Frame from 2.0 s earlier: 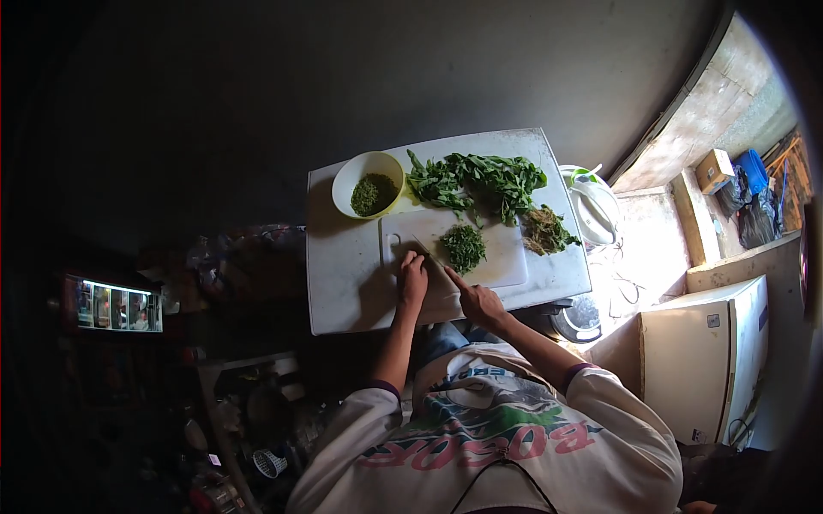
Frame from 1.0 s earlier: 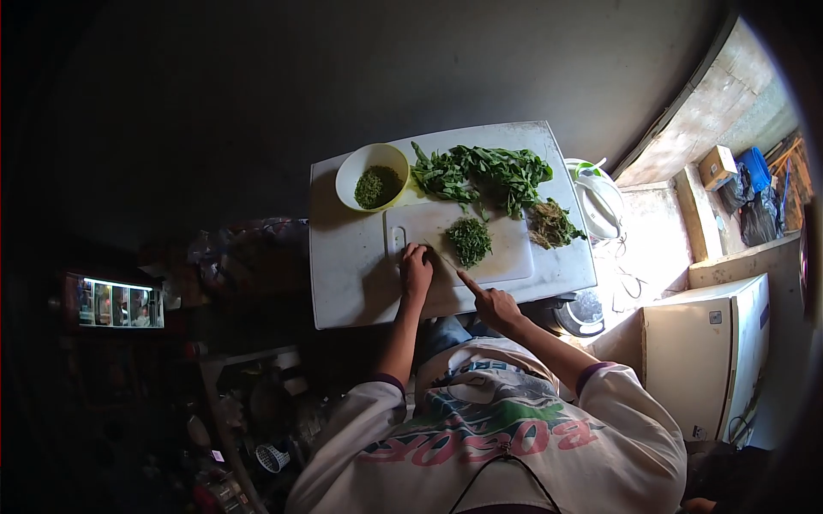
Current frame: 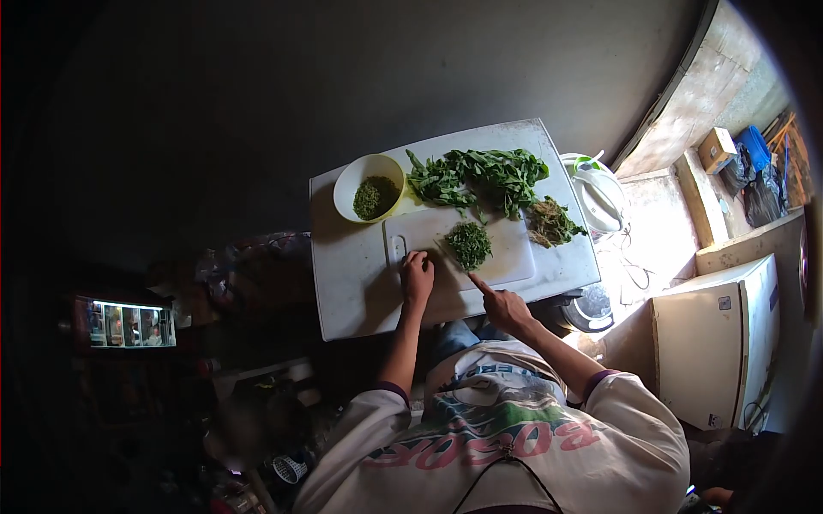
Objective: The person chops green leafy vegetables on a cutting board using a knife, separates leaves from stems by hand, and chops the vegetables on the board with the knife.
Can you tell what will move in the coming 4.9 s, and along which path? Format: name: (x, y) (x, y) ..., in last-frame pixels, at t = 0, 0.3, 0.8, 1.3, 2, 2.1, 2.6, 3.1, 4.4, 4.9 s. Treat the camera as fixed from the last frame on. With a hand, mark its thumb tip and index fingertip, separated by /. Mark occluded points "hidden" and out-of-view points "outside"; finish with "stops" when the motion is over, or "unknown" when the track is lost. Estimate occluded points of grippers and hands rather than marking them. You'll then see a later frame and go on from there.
kitchen knife: (460, 266) (451, 269) (436, 259) (461, 262) (440, 258) (439, 256) (462, 261) (454, 271) (455, 268) (441, 262)
right hand: (492, 304)/(476, 271) (488, 306)/(465, 276) (467, 293)/(451, 264) (488, 303)/(473, 268) (470, 295)/(457, 264) (467, 292)/(455, 262) (491, 302)/(478, 269) (486, 312)/(467, 277) (488, 307)/(470, 275) (469, 296)/(454, 267)

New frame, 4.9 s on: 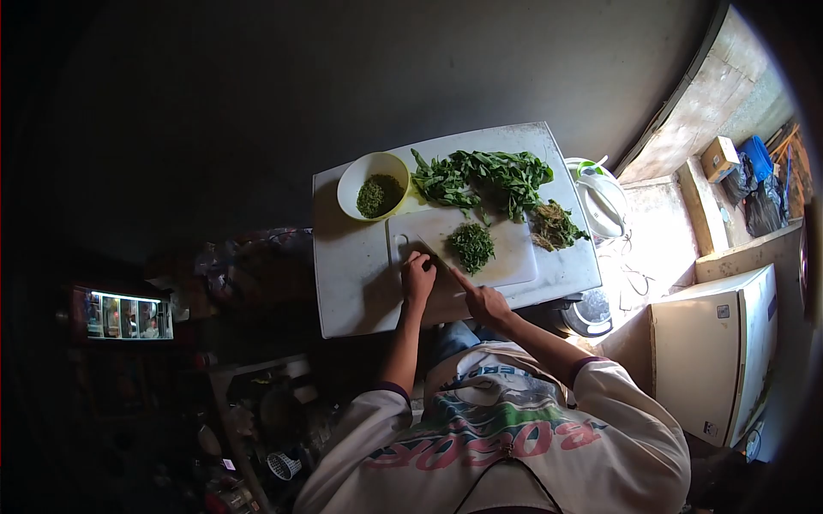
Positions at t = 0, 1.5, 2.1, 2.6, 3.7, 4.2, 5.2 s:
kitchen knife: (444, 262) (442, 258) (464, 269) (458, 273) (460, 272) (448, 265) (455, 271)
right hand: (471, 297)/(457, 268) (470, 293)/(458, 265) (491, 307)/(477, 273) (488, 314)/(470, 280) (490, 311)/(474, 278) (476, 302)/(463, 272) (488, 308)/(471, 277)

